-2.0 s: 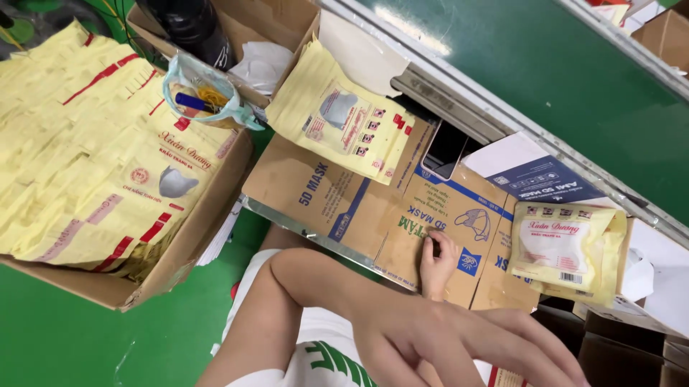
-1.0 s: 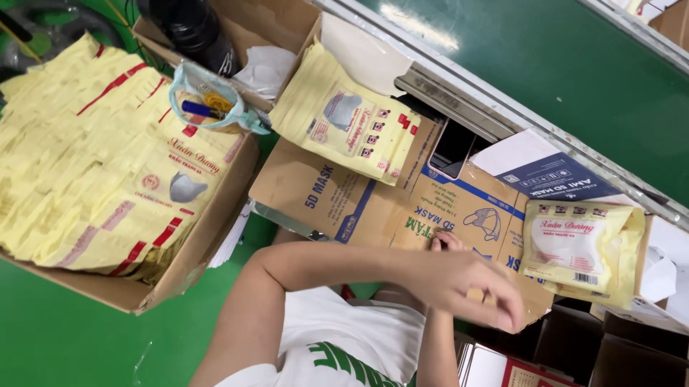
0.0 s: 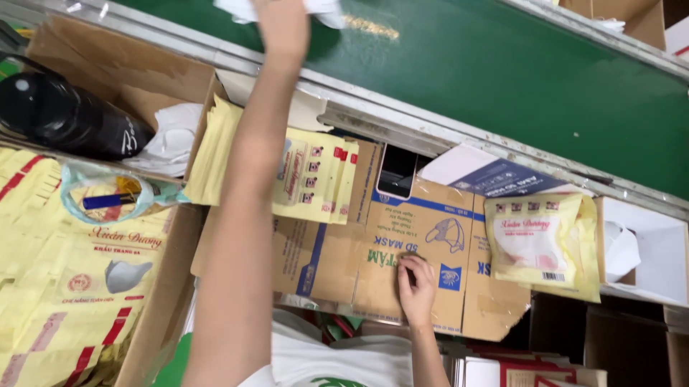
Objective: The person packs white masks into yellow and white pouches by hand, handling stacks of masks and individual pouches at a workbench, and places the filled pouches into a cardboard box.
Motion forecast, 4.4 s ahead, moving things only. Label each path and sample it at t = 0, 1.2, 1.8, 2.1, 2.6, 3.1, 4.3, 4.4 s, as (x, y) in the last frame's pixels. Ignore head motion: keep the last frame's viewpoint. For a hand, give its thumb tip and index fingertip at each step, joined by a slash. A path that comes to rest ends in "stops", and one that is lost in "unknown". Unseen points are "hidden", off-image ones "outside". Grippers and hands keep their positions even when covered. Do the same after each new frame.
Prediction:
stack of white masks: (282, 9) (391, 243) (383, 244) (383, 242) (374, 245) (386, 244) (408, 244) (416, 252)
single white mask: hidden hidden (429, 255) (429, 223) (477, 213) (406, 256) hidden hidden
single white mask: (175, 134) (175, 134) (175, 134) (175, 134) (175, 134) (175, 134) (172, 130) (166, 110)
left hand: (295, 5)/(294, 8) (380, 262)/(373, 228) (369, 266)/(365, 230) (368, 260)/(365, 231) (364, 265)/(362, 232) (387, 267)/(385, 243) (153, 115)/(161, 106) (138, 102)/(148, 89)
right hand: (402, 267)/(403, 263) (388, 273)/(422, 240) (451, 252)/(442, 243) (418, 258)/(441, 216) (472, 243)/(470, 242) (435, 294)/(439, 258) (419, 263)/(425, 251) (426, 273)/(432, 258)

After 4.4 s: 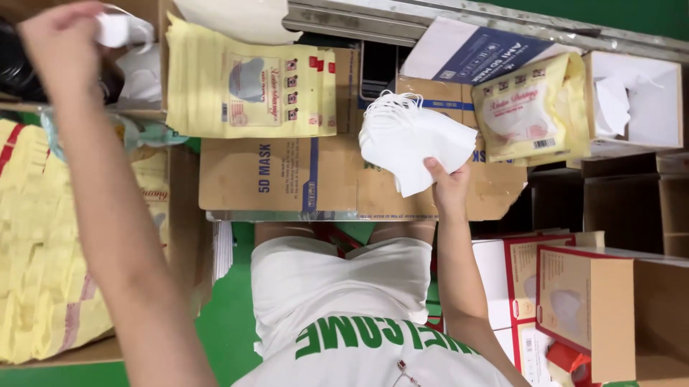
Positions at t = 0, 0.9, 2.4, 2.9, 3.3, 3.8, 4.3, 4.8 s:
stack of white masks: (416, 142) (393, 151) (402, 164) (423, 175) (431, 188) (347, 212) (355, 206) (355, 221)
yellow mask pouch: (256, 88) (256, 88) (242, 93) (387, 113) (357, 182) (356, 196) (365, 186) (364, 203)
left hand: (90, 24)/(97, 7) (351, 153)/(357, 141) (288, 106)/(285, 96) (382, 167)/(376, 165) (386, 198)/(381, 181) (391, 189)/(386, 178) (385, 162)/(383, 164) (388, 187)/(388, 180)
right hand: (429, 159)/(433, 145) (407, 165)/(410, 148) (410, 180)/(417, 169) (418, 172)/(431, 163) (422, 196)/(435, 173) (404, 206)/(399, 195) (409, 197)/(410, 191) (399, 200)/(401, 196)

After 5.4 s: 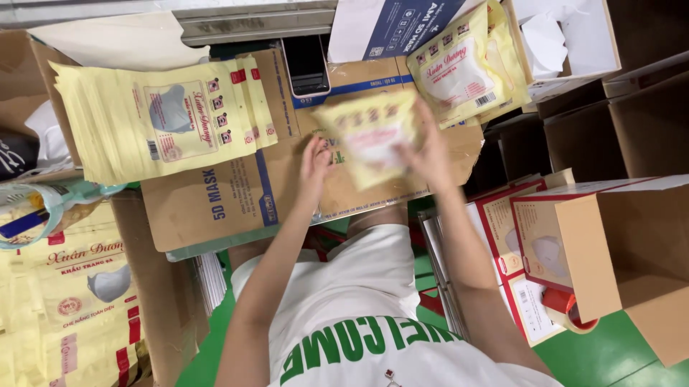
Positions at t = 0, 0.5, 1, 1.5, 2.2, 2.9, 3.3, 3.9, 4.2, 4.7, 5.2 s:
yellow mask pouch: (369, 138) (458, 69) stops
stack of white masks: hidden hidden hidden hidden (357, 150) (349, 135) (356, 149) (336, 144) (366, 151) (366, 172) (320, 206)
yellow mask pouch: (174, 116) (174, 116) (174, 116) (174, 116) (174, 116) (174, 116) (177, 124) (292, 119) (306, 125) (295, 183) (325, 187)
left hand: (324, 149)/(325, 142) (340, 176)/(340, 170) (141, 7)/outside unknown
right hand: (397, 144)/(420, 98) (381, 126)/(384, 113) (347, 162)/(345, 158) (349, 155)/(348, 150) (360, 173)/(384, 124) (363, 157)/(377, 131) (368, 162)/(372, 147) (359, 156)/(363, 137) (374, 157)/(387, 137) (367, 190)/(375, 141) (370, 196)/(361, 186)

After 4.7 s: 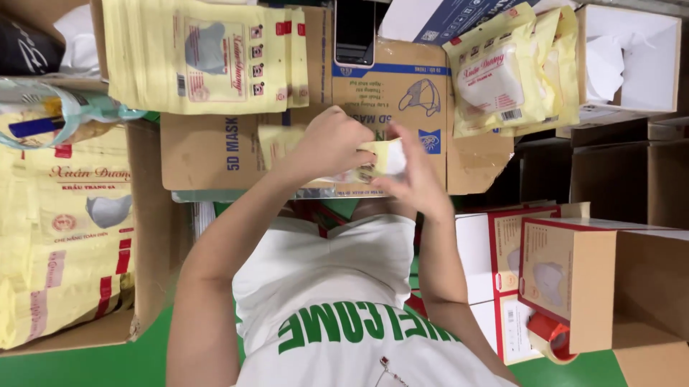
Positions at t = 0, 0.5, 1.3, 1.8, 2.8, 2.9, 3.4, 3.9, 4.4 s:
stack of white masks: (390, 158) (335, 182) (354, 176) hidden hidden hidden hidden hidden hidden
yellow mask pouch: (318, 153) (344, 164) (361, 164) (472, 71) (480, 77) stops
left hand: (370, 162)/(355, 153) (368, 153)/(359, 147) (363, 146)/(364, 138) (349, 144)/(341, 109) (339, 150)/(340, 138) (340, 152)/(342, 138) (335, 144)/(338, 124) unknown
right hand: (387, 176)/(407, 128) (387, 183)/(380, 171) (392, 165)/(399, 147) (487, 94)/(509, 52) (402, 110)/(420, 89) (376, 133)/(387, 110) (374, 145)/(377, 131) (385, 148)/(389, 134) (385, 148)/(389, 134)

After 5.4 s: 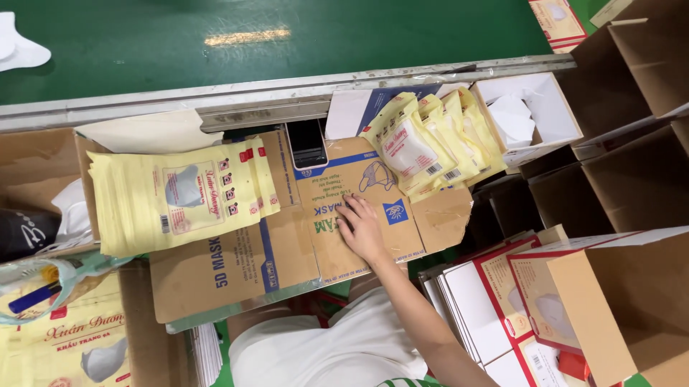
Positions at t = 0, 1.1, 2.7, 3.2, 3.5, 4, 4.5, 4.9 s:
stack of white masks: (19, 49) (19, 49) (88, 25) (283, 179) (313, 220) (335, 241) (317, 227) (336, 226)
right hand: (340, 221)/(340, 209) (336, 220)/(336, 207) (337, 219)/(336, 208) (373, 200)/(386, 171) (346, 234)/(353, 206) (340, 252)/(351, 208) (343, 245)/(365, 201) (361, 229)/(371, 212)

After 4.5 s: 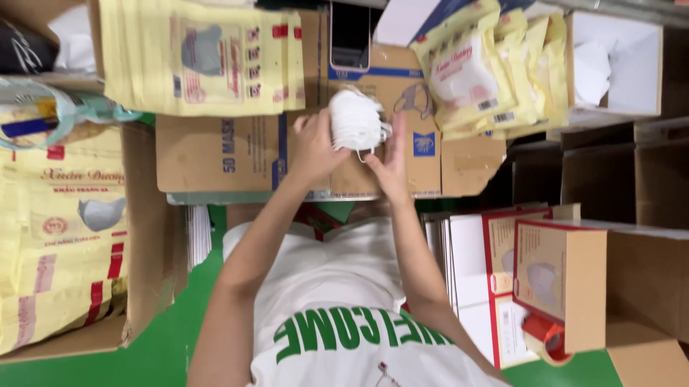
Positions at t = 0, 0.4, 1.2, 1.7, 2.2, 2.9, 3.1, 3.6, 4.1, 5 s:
stack of white masks: (356, 120) (375, 131) (390, 132) (387, 157) (418, 140) (412, 158) (406, 184) (332, 208) (326, 193) (384, 131)
yellow mask pouch: (207, 60) (207, 60) (208, 58) (338, 102) (314, 98) (343, 124) (354, 158) (337, 192) (336, 173) (396, 110)
left hand: (351, 149)/(340, 113) (300, 98)/(293, 84) (258, 73)/(255, 71) (359, 141)/(353, 141) (344, 133)/(347, 121) (379, 172)/(376, 164) (372, 176)/(368, 147) (370, 183)/(361, 174) (350, 148)/(342, 153) (351, 110)/(343, 95)
right hand: (367, 158)/(402, 118) (388, 148)/(404, 132) (402, 148)/(413, 133) (380, 145)/(388, 135) (414, 157)/(423, 139) (402, 160)/(432, 141) (408, 179)/(424, 165) (386, 198)/(384, 179) (390, 179)/(394, 163) (414, 134)/(458, 94)

